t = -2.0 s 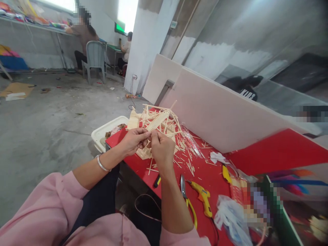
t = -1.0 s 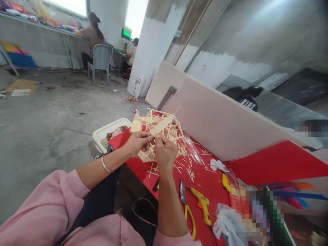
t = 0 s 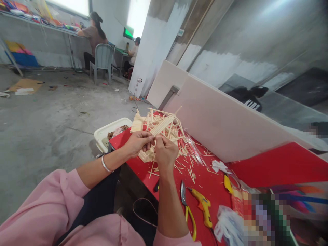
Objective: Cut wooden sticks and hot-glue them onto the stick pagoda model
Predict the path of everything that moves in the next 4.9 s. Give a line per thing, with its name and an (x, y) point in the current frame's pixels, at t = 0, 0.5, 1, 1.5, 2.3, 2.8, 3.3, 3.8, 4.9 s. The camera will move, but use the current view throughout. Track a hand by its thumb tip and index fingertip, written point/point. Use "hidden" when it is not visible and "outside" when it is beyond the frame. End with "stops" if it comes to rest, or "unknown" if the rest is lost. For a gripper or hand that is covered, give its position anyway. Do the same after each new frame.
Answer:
left hand: (158, 136)/(153, 142) (159, 134)/(154, 141) (158, 134)/(155, 141) (157, 134)/(155, 141) (147, 138)/(146, 141) (153, 179)/(155, 181) (155, 177)/(157, 179) (155, 178)/(159, 179) (161, 177)/(166, 176)
right hand: (159, 135)/(154, 144) (159, 133)/(154, 143) (172, 128)/(170, 124) (169, 128)/(169, 124) (184, 150)/(182, 150) (184, 192)/(181, 190) (183, 175)/(180, 172) (175, 167)/(176, 166) (183, 167)/(183, 172)

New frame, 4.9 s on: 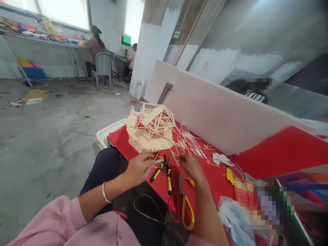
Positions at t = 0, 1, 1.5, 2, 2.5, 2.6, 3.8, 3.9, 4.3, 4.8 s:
thin wooden stick: (157, 158) (142, 128) (146, 119) (147, 122) (148, 122) (148, 122) (167, 166) (168, 162) (157, 133) (156, 126)
left hand: (153, 164)/(159, 163) (142, 134)/(141, 137) (143, 122)/(141, 127) (145, 123)/(144, 125) (146, 121)/(145, 123) (146, 122)/(145, 123) (161, 168)/(155, 172) (162, 166)/(158, 169) (154, 139)/(152, 142) (152, 129)/(150, 131)
right hand: (179, 157)/(179, 162) (160, 150)/(161, 141) (162, 154)/(160, 148) (158, 155)/(156, 151) (160, 159)/(158, 155) (160, 160)/(158, 155) (171, 167)/(171, 158) (171, 166)/(167, 165) (164, 154)/(162, 147) (160, 127)/(159, 122)

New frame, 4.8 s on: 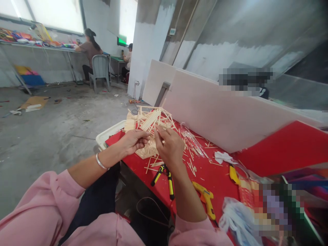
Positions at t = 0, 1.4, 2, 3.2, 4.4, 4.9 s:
thin wooden stick: (153, 130) (153, 126) (156, 143) hidden hidden hidden
thin wooden stick: hidden hidden hidden (158, 163) (160, 155) (154, 150)
left hand: (150, 134)/(147, 136) (149, 130)/(148, 132) (147, 148)/(148, 156) (148, 174)/(148, 176) (153, 163)/(150, 170) (147, 148)/(146, 154)
right hand: (157, 131)/(156, 125) (154, 131)/(154, 124) (169, 142)/(163, 137) (164, 161)/(161, 160) (164, 153)/(163, 150) (163, 149)/(163, 144)

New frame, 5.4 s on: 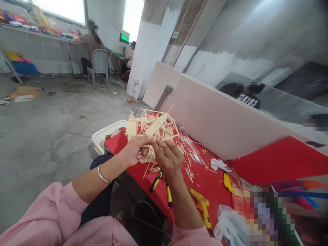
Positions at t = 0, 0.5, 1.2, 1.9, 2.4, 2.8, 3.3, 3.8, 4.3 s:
thin wooden stick: (155, 139) (157, 136) (158, 133) (158, 132) (157, 133) (157, 134) (157, 141) (164, 191) (167, 202)
left hand: (153, 138)/(150, 142) (157, 138)/(152, 140) (156, 135)/(152, 140) (157, 135)/(152, 138) (157, 136)/(152, 137) (156, 136)/(152, 139) (154, 145)/(150, 147) (161, 200)/(157, 202) (165, 213)/(161, 213)
right hand: (156, 147)/(151, 142) (155, 145)/(150, 141) (160, 139)/(158, 130) (159, 138)/(159, 129) (165, 143)/(165, 135) (175, 154)/(176, 145) (189, 181)/(191, 174) (178, 207)/(181, 202) (170, 201)/(163, 202)

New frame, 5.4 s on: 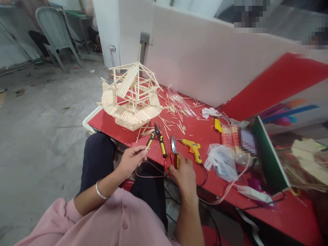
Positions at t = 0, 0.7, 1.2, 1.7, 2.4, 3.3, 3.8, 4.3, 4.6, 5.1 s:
red and yellow handled scissors: (174, 154) (175, 155) (158, 164) (154, 163) (151, 165) (149, 165) (154, 165) (148, 163) stops
thin wooden stick: (148, 147) (149, 150) (147, 151) (148, 154) (146, 153) (144, 154) (144, 148) (141, 150) stops
left hand: (150, 150)/(149, 150) (150, 151)/(150, 151) (152, 153)/(151, 153) (151, 154)/(150, 158) (147, 155)/(148, 160) (145, 155)/(147, 157) (145, 152)/(144, 147) (146, 153)/(145, 150) stops
right hand: (174, 164)/(178, 153) (177, 165)/(184, 154) (153, 167)/(159, 155) (148, 167)/(156, 153) (147, 167)/(153, 155) (146, 167)/(151, 154) (148, 165)/(155, 153) (146, 166)/(151, 152) (146, 165)/(151, 151) (146, 165)/(149, 153)

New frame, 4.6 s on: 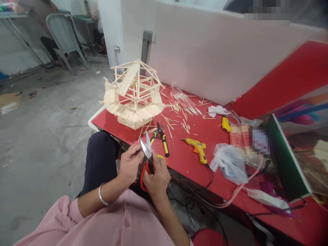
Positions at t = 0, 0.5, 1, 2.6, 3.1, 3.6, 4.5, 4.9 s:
red and yellow handled scissors: (149, 161) (148, 161) (148, 160) (162, 149) stops
yellow hot glue gun: (198, 147) (198, 147) (198, 147) (199, 145) (204, 89) (176, 69) (165, 68) (163, 66)
thin wooden stick: (142, 148) (143, 150) (144, 148) (144, 121) (130, 99) (134, 96) (130, 96) (130, 96)
left hand: (147, 152)/(146, 150) (147, 152)/(146, 150) (146, 151)/(146, 148) (144, 125)/(143, 130) (129, 104)/(127, 108) (131, 97)/(129, 99) (129, 97)/(126, 103) (129, 99)/(126, 104)
right hand: (147, 164)/(153, 150) (147, 164)/(150, 151) (149, 164)/(149, 153) (202, 151)/(201, 153) (179, 103)/(195, 108) (162, 81)/(177, 82) (160, 78)/(174, 69) (159, 77)/(171, 66)

